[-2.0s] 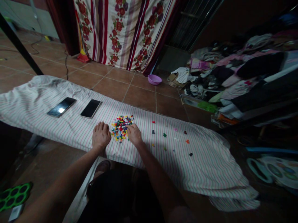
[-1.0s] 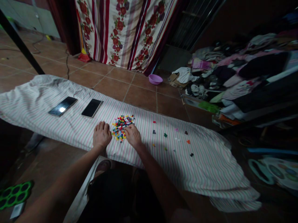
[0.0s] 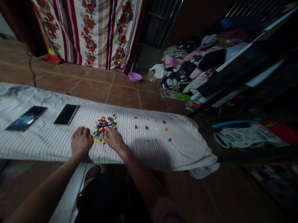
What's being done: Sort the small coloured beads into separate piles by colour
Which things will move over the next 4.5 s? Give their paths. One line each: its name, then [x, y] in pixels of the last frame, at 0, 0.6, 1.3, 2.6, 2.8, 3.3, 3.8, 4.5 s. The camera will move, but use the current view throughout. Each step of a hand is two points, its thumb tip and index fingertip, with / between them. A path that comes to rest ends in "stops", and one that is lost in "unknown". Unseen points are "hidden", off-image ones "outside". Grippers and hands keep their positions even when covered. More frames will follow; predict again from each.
cream bead: [106, 132] [124, 124] [146, 118] stops
dark grey bead: hidden hidden hidden hidden hidden hidden [110, 126] [128, 124]
right hand: [106, 134]/[104, 134] [124, 125]/[122, 125] [148, 120]/[146, 118] [129, 126]/[125, 125] [119, 130]/[115, 130] [113, 127]/[110, 127] [111, 127]/[110, 127] [130, 127]/[126, 125]

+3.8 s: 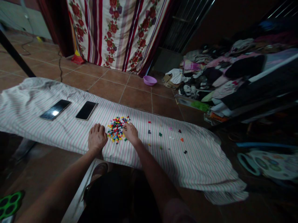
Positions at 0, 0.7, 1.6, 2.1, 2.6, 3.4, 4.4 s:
dark grey bead: [124, 127] [141, 128] [150, 131] stops
yellow bead: hidden hidden hidden hidden [128, 138] [131, 140] [146, 145]
right hand: [125, 129]/[123, 128] [143, 131]/[139, 128] [153, 134]/[149, 130] [147, 133]/[144, 131] [129, 140]/[127, 138] [133, 144]/[129, 141] [147, 148]/[143, 144]

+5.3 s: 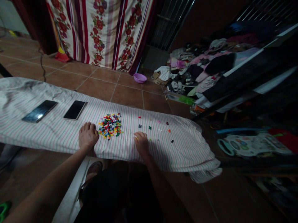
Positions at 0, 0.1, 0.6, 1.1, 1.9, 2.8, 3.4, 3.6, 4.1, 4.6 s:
lime green bead: [123, 132] [123, 132] [123, 132] [124, 133] [148, 138] [147, 140] stops
right hand: [136, 138]/[133, 135] [134, 136]/[131, 134] [124, 133]/[121, 131] [124, 134]/[122, 133] [151, 140]/[147, 138] [148, 142]/[145, 141] [145, 138]/[141, 136] [135, 134]/[132, 133] [112, 128]/[111, 127] [111, 128]/[111, 128]

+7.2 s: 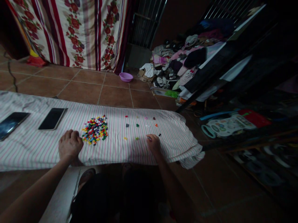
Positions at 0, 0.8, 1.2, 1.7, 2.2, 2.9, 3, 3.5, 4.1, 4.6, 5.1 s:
green bead: hidden hidden hidden hidden [106, 134] [105, 135] [105, 135] [111, 133] [137, 125] stops
right hand: [149, 140]/[146, 137] [149, 139]/[146, 137] [141, 135]/[138, 134] [114, 136]/[109, 134] [109, 137]/[104, 136] [107, 136]/[104, 137] [107, 136]/[104, 136] [113, 134]/[112, 134] [139, 128]/[137, 125] [140, 128]/[137, 125] [137, 127]/[136, 124]

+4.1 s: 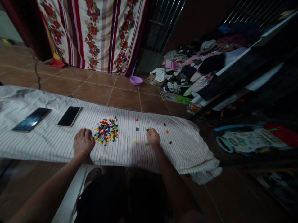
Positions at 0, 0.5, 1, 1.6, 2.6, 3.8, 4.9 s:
green bead: hidden hidden [115, 140] [115, 140] [125, 136] [148, 131] hidden
right hand: [149, 133]/[147, 130] [149, 133]/[147, 130] [147, 132]/[145, 129] [117, 142]/[113, 140] [126, 138]/[123, 137] [150, 134]/[148, 132] [142, 134]/[140, 133]

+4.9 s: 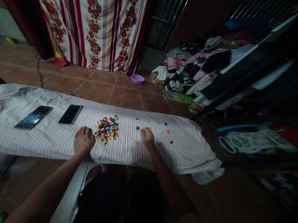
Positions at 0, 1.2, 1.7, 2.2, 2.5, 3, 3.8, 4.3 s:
green bead: hidden [117, 138] [127, 136] [147, 131] [151, 131] [150, 130] stops
right hand: [143, 133]/[140, 132] [118, 140]/[116, 139] [128, 137]/[126, 136] [147, 133]/[146, 132] [153, 133]/[151, 131] [153, 132]/[150, 130] [127, 134]/[125, 134] [118, 137]/[117, 136]

